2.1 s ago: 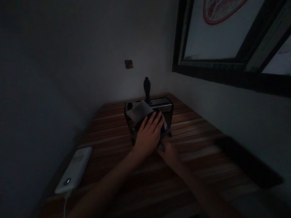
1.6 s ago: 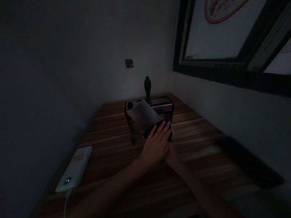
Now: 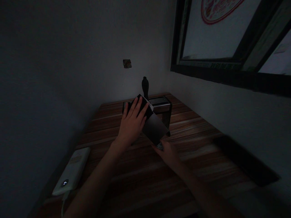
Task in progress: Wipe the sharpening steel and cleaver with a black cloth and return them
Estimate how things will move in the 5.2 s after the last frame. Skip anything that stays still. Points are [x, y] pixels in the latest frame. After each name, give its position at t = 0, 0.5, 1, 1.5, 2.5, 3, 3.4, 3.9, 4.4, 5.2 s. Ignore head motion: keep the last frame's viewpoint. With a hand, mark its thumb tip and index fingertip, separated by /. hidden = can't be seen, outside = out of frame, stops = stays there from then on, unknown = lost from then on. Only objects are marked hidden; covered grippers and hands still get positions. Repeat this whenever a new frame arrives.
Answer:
black cloth: [139, 108] [146, 117] [156, 130] [156, 129] [136, 109] [138, 111] [147, 121] [156, 129] [155, 128] [136, 109]
left hand: [145, 117]/[150, 104] [151, 127]/[158, 114] [164, 141]/[171, 130] [165, 143]/[172, 131] [143, 119]/[150, 108] [145, 121]/[152, 110] [154, 131]/[162, 120] [165, 142]/[172, 133] [165, 141]/[171, 131] [146, 119]/[151, 107]
right hand: [153, 145]/[156, 146] [153, 145]/[156, 144] [159, 147]/[158, 147] [158, 147]/[157, 145] [153, 145]/[157, 146] [153, 144]/[156, 144] [153, 146]/[155, 143] [159, 147]/[157, 145] [158, 147]/[157, 145] [153, 145]/[156, 144]

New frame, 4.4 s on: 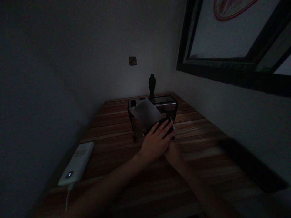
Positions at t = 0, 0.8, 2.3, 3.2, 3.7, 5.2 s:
black cloth: [160, 127] [142, 107] [158, 124] [157, 124] [143, 108] [161, 128]
left hand: [169, 140]/[176, 131] [151, 117]/[157, 105] [167, 138]/[174, 126] [166, 137]/[173, 126] [152, 118]/[158, 107] [171, 140]/[177, 130]

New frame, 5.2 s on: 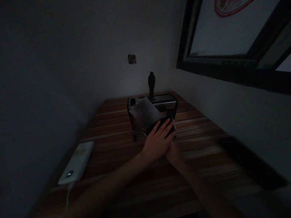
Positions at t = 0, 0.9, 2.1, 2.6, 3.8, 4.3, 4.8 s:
black cloth: [161, 127] [158, 123] [148, 113] [141, 106] [156, 122] [160, 128] [158, 125]
left hand: [171, 139]/[177, 129] [166, 133]/[173, 124] [156, 121]/[163, 110] [151, 115]/[157, 103] [165, 133]/[172, 122] [169, 139]/[176, 131] [167, 136]/[175, 127]

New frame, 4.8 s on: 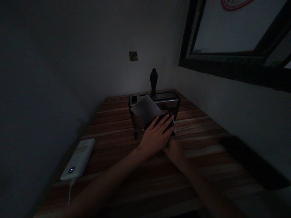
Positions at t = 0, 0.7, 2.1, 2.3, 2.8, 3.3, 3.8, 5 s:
steel cleaver: [152, 115] [155, 119] [152, 116] [152, 115] [153, 116] [152, 116] [156, 121] [155, 119]
black cloth: [160, 124] [149, 110] [155, 117] [158, 122] [162, 126] [156, 120] [145, 108] [150, 111]
left hand: [169, 134]/[177, 125] [158, 118]/[165, 106] [165, 127]/[171, 115] [169, 134]/[176, 122] [170, 137]/[179, 128] [165, 130]/[172, 119] [155, 116]/[161, 104] [159, 121]/[165, 109]

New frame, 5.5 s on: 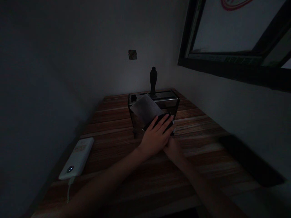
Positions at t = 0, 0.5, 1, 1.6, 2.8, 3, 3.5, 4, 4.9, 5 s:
steel cleaver: [151, 114] [152, 115] [152, 115] [156, 121] [156, 118] [157, 119] [156, 114] [169, 110] [152, 119] [153, 119]
black cloth: [160, 124] [160, 125] [156, 119] [145, 107] [145, 102] [145, 101] [120, 93] [112, 90] stops
left hand: [168, 134]/[176, 125] [169, 136]/[177, 128] [165, 129]/[172, 119] [155, 116]/[161, 103] [146, 113]/[153, 97] [143, 112]/[151, 96] [124, 99]/[122, 81] [117, 96]/[112, 79] stops
right hand: [160, 143]/[161, 140] [161, 143]/[161, 139] [159, 142]/[160, 138] [157, 140]/[161, 140] [158, 139]/[162, 137] [160, 138]/[163, 134] [163, 138]/[165, 132] [168, 135]/[168, 132] [159, 138]/[160, 136] [159, 138]/[161, 137]

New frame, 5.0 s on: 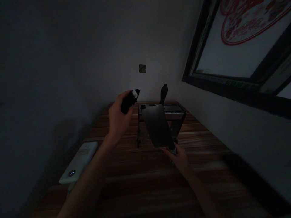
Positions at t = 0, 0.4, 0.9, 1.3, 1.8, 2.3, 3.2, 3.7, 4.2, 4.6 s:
black cloth: [130, 101] [130, 101] [133, 103] [140, 106] [148, 110] [152, 113] [164, 133] [165, 136] [159, 124] [158, 121]
left hand: [132, 106]/[132, 92] [133, 107]/[133, 92] [135, 108]/[137, 94] [141, 111]/[144, 98] [149, 114]/[153, 102] [160, 124]/[165, 109] [174, 148]/[179, 133] [175, 151]/[181, 137] [161, 133]/[173, 123] [160, 130]/[171, 124]
right hand: [164, 149]/[166, 148] [164, 147]/[165, 146] [165, 145]/[166, 143] [166, 144]/[166, 140] [166, 145]/[166, 139] [167, 145]/[166, 140] [169, 146]/[167, 137] [170, 147]/[167, 138] [167, 146]/[167, 138] [166, 145]/[167, 140]

